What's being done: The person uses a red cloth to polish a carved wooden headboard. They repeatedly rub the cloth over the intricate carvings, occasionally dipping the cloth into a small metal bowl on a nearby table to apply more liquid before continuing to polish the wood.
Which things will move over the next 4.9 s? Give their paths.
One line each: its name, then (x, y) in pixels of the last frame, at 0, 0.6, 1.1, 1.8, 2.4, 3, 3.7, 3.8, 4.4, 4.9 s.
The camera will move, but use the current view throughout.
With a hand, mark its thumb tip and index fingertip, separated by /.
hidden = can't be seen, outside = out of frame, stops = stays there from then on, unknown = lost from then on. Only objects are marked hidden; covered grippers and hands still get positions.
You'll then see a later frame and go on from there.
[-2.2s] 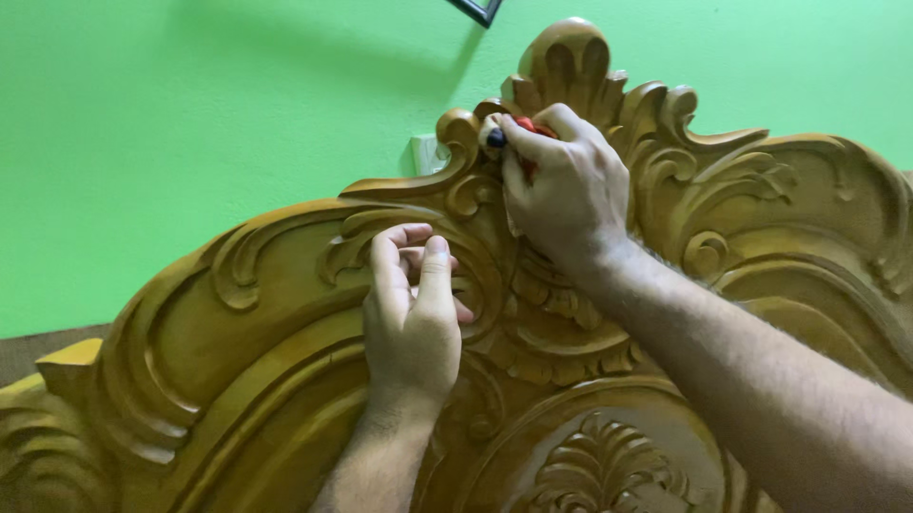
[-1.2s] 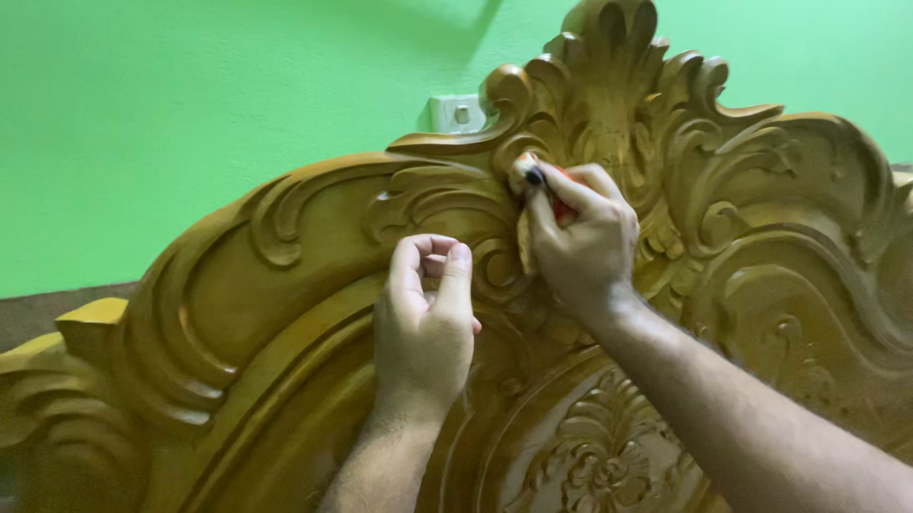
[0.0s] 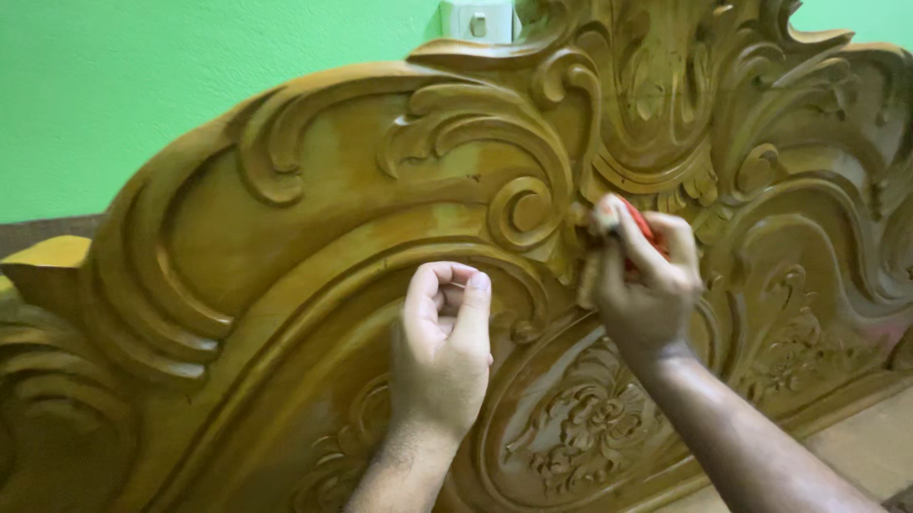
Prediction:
red patterned cloth: (619, 228) (606, 189) (677, 209) (696, 176) (754, 139) (632, 251) (720, 221) (716, 223) (624, 270) (765, 223)
left hand: (480, 279)/(481, 284) (563, 278)/(556, 282) (613, 260)/(604, 265) (625, 235)/(612, 241) (615, 229)/(603, 237) (577, 301)/(568, 310) (553, 323)/(550, 331) (549, 327)/(545, 335) (544, 352)/(539, 366) (653, 380)/(640, 399)
right hand: (608, 229)/(617, 206) (600, 189)/(604, 165) (675, 221)/(680, 188) (694, 183)/(689, 157) (756, 150)/(757, 121) (631, 267)/(630, 236) (720, 229)/(719, 212) (713, 235)/(710, 216) (622, 286)/(616, 255) (767, 233)/(756, 213)

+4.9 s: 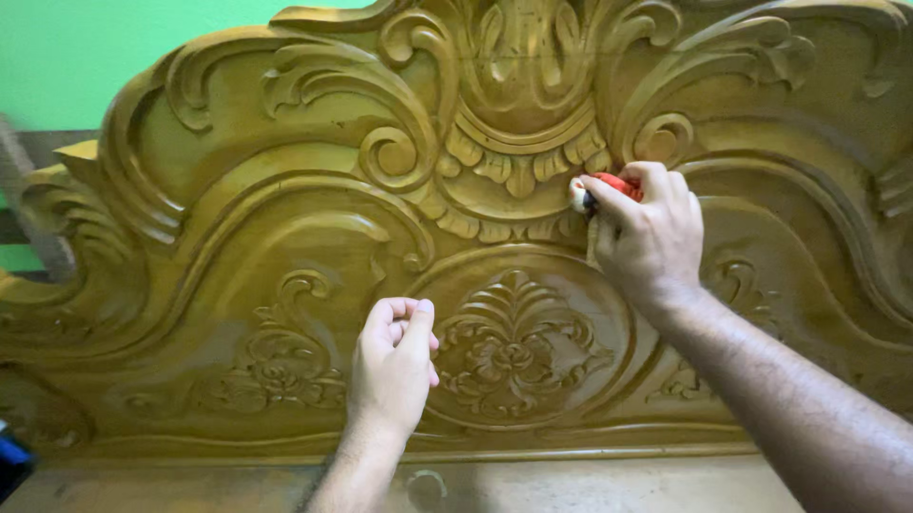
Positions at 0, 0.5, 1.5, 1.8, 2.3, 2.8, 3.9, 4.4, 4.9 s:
red patterned cloth: (599, 194) (536, 224) (451, 199) (533, 220) (573, 140) (441, 224) (417, 220) (420, 260) (449, 270)
left hand: (426, 303)/(428, 318) (428, 292)/(429, 307) (432, 237)/(439, 259) (427, 239)/(436, 260) (424, 240)/(434, 259) (406, 255)/(417, 276) (403, 282)/(412, 306) (387, 275)/(399, 296) (401, 277)/(411, 299)
right hand: (603, 204)/(589, 182) (521, 259)/(525, 209) (445, 224)/(447, 188) (531, 226)/(531, 197) (564, 147)/(582, 111) (446, 245)/(431, 204) (419, 236)/(412, 199) (425, 273)/(413, 246) (452, 286)/(439, 253)

